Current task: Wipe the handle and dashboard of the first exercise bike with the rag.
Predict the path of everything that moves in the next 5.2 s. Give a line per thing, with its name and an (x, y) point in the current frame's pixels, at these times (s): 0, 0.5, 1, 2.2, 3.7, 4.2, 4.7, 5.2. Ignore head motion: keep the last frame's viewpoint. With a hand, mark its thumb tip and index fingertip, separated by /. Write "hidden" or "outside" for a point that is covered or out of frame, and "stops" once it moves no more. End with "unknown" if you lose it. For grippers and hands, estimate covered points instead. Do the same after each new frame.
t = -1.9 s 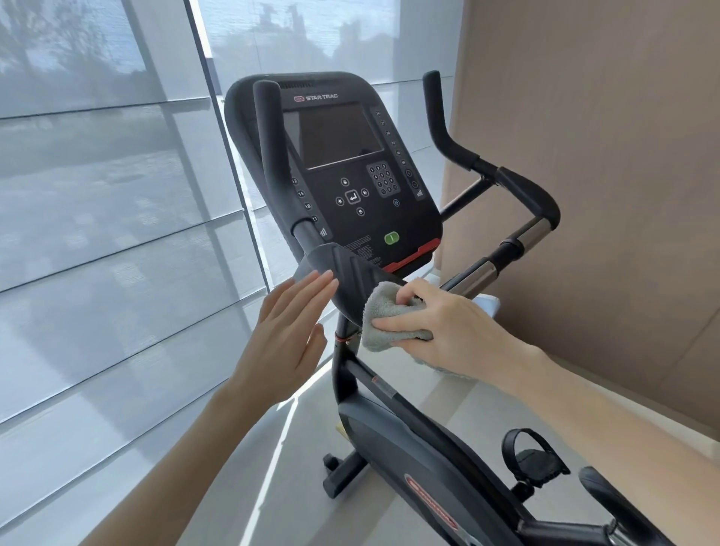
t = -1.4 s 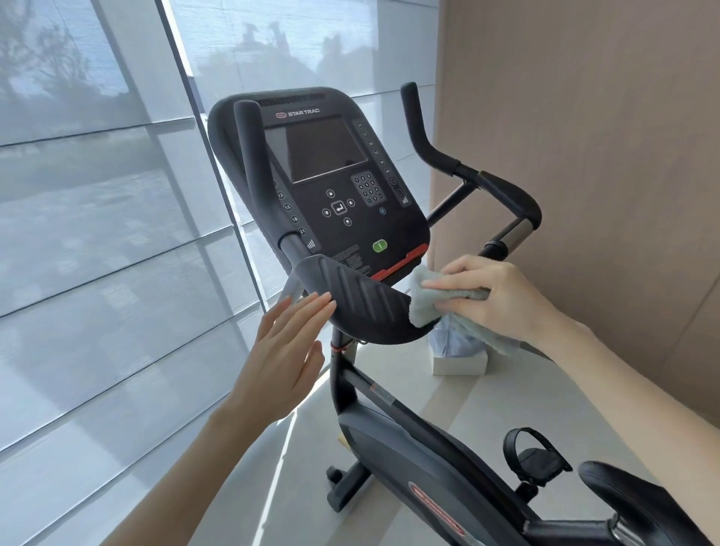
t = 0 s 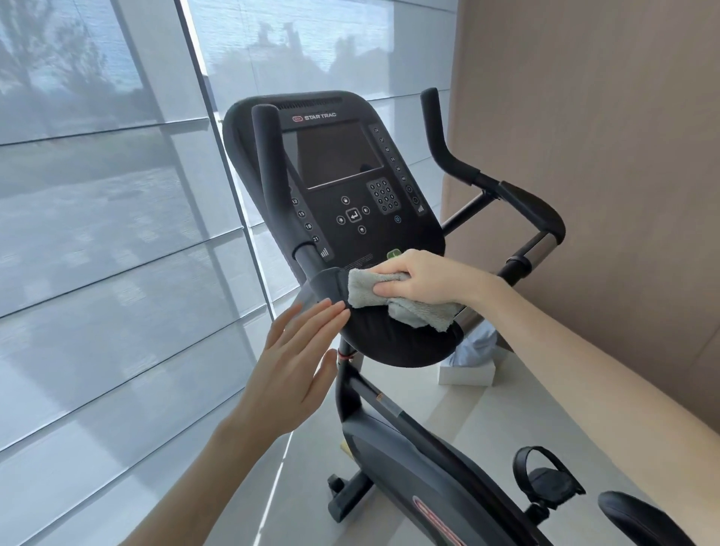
gray-green rag: (394, 298) (452, 308) (484, 309) (484, 278) (464, 328) (472, 318) (477, 274) (461, 294)
left hand: (331, 344)/(345, 312) (371, 349)/(384, 328) (410, 337)/(410, 332) (425, 343)/(415, 326) (426, 355)/(422, 332) (425, 359)/(420, 332) (420, 354)/(417, 328) (404, 355)/(401, 328)
right hand: (374, 289)/(356, 276) (447, 303)/(430, 273) (497, 307)/(480, 289) (465, 269)/(451, 268) (478, 332)/(467, 308) (474, 327)/(476, 303) (494, 266)/(481, 259) (472, 273)/(451, 263)

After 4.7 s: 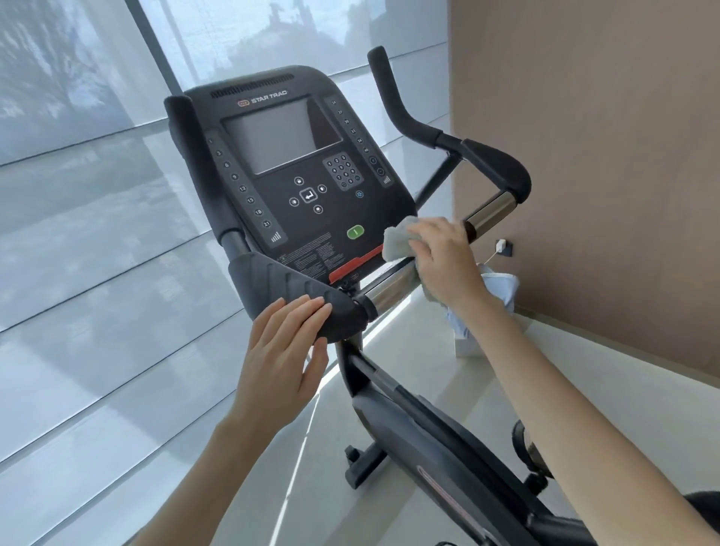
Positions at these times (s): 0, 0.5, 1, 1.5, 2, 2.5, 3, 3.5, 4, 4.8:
gray-green rag: (405, 244) (379, 268) (330, 251) (252, 295) (326, 316) (455, 236) (444, 237) (404, 258) (451, 238) (435, 255)
left hand: (319, 332)/(325, 306) (301, 333)/(305, 307) (284, 347)/(292, 321) (241, 361)/(245, 327) (294, 355)/(295, 321) (359, 326)/(359, 297) (369, 301)/(370, 290) (366, 303)/(369, 290) (368, 313)/(369, 289) (368, 317)/(369, 290)
right hand: (420, 235)/(411, 228) (387, 245)/(369, 236) (325, 224)/(307, 219) (263, 294)/(243, 292) (348, 323)/(321, 317) (470, 231)/(455, 219) (463, 242)/(446, 227) (417, 246)/(400, 247) (462, 246)/(457, 226) (435, 266)/(436, 248)

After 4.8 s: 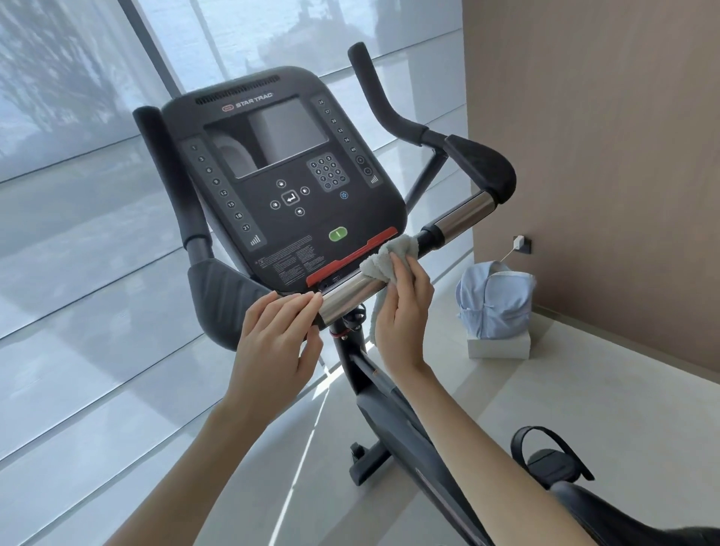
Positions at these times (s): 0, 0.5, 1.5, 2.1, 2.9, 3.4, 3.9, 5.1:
gray-green rag: (388, 262) (380, 244) (381, 245) (342, 281) (302, 294) (407, 244) (346, 279) (255, 326)
left hand: (312, 326)/(317, 299) (280, 336)/(279, 308) (268, 345)/(268, 319) (277, 341)/(275, 312) (269, 340)/(271, 317) (270, 344)/(271, 321) (243, 355)/(249, 325) (190, 360)/(206, 336)
right hand: (385, 274)/(392, 254) (395, 233)/(388, 235) (399, 234)/(390, 237) (368, 296)/(342, 272) (312, 279)/(303, 284) (424, 256)/(412, 237) (344, 302)/(346, 273) (276, 348)/(250, 335)

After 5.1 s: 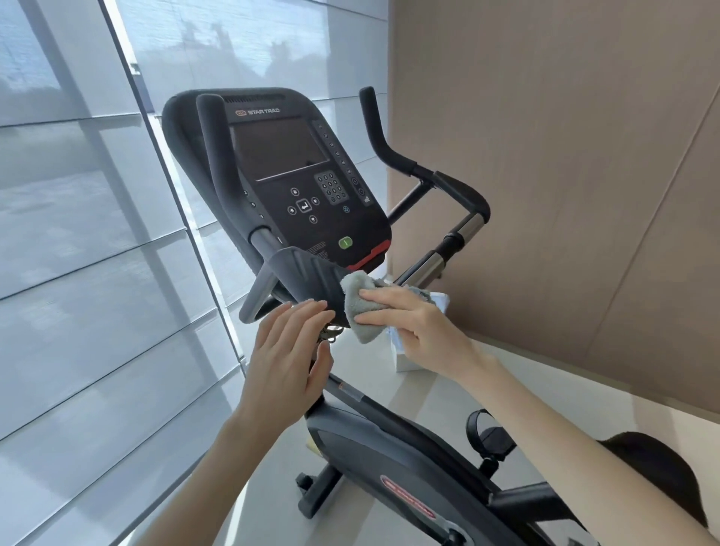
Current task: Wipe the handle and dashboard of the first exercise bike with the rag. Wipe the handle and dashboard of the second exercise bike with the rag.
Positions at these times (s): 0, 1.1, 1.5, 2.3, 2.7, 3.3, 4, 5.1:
gray-green rag: (364, 304) (433, 258) (391, 302) outside outside outside outside (512, 205)
left hand: (323, 334)/(327, 313) (379, 306)/(374, 291) (362, 333)/(362, 312) outside outside outside outside (512, 230)/(503, 219)
right hand: (387, 322)/(361, 312) (446, 265)/(427, 252) (406, 301)/(385, 285) outside unknown

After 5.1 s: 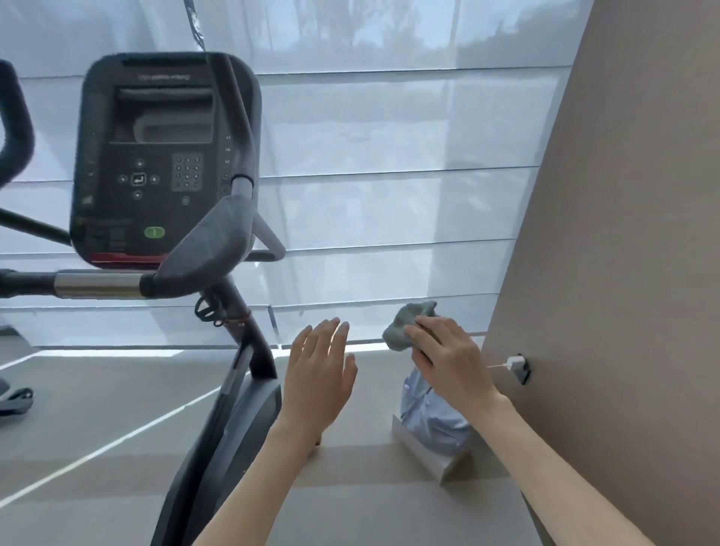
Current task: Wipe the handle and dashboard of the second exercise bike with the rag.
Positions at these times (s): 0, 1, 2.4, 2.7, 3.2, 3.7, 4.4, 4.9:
gray-green rag: (406, 325) (308, 149) (223, 86) (216, 69) (225, 87) (223, 85) (233, 79) (240, 116)
left hand: (344, 360)/(340, 331) (296, 177)/(278, 166) (249, 168)/(239, 160) stops
right hand: (424, 346)/(414, 330) (319, 154)/(314, 149) (235, 110)/(224, 100) (227, 86)/(215, 77) (234, 102)/(223, 90) (236, 112)/(227, 83) (241, 92)/(232, 65) (248, 132)/(239, 106)

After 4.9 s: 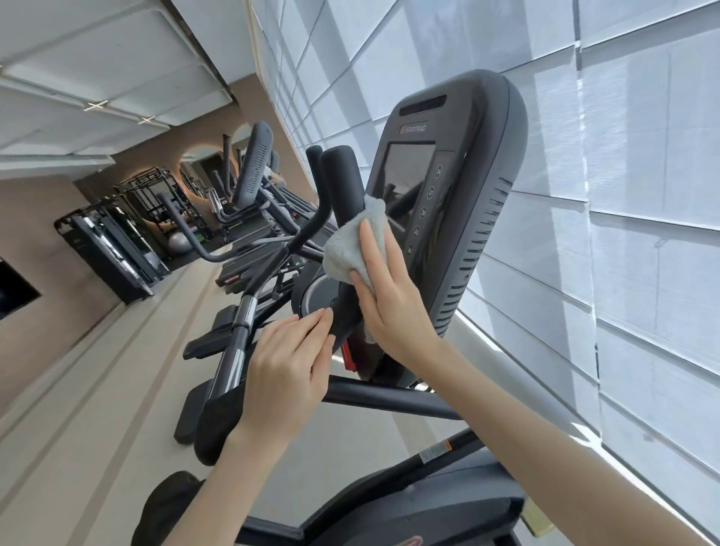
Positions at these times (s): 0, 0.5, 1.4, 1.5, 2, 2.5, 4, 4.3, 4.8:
gray-green rag: (352, 242) (348, 283) (325, 317) (316, 325) (318, 187) (328, 308) (335, 234) (323, 315) (319, 202)
left hand: (326, 333)/(326, 313) (312, 349)/(315, 331) (290, 381)/(291, 360) (289, 381)/(289, 364) (288, 377)/(294, 361) (294, 398)/(295, 370) (290, 408)/(292, 387) (297, 410)/(289, 380) (291, 408)/(289, 379)
right hand: (356, 268)/(364, 221) (346, 317)/(345, 284) (318, 330)/(320, 310) (309, 342)/(311, 321) (323, 201)/(319, 189) (314, 306)/(338, 309) (325, 247)/(350, 245) (315, 305)/(329, 319) (314, 221)/(331, 219)

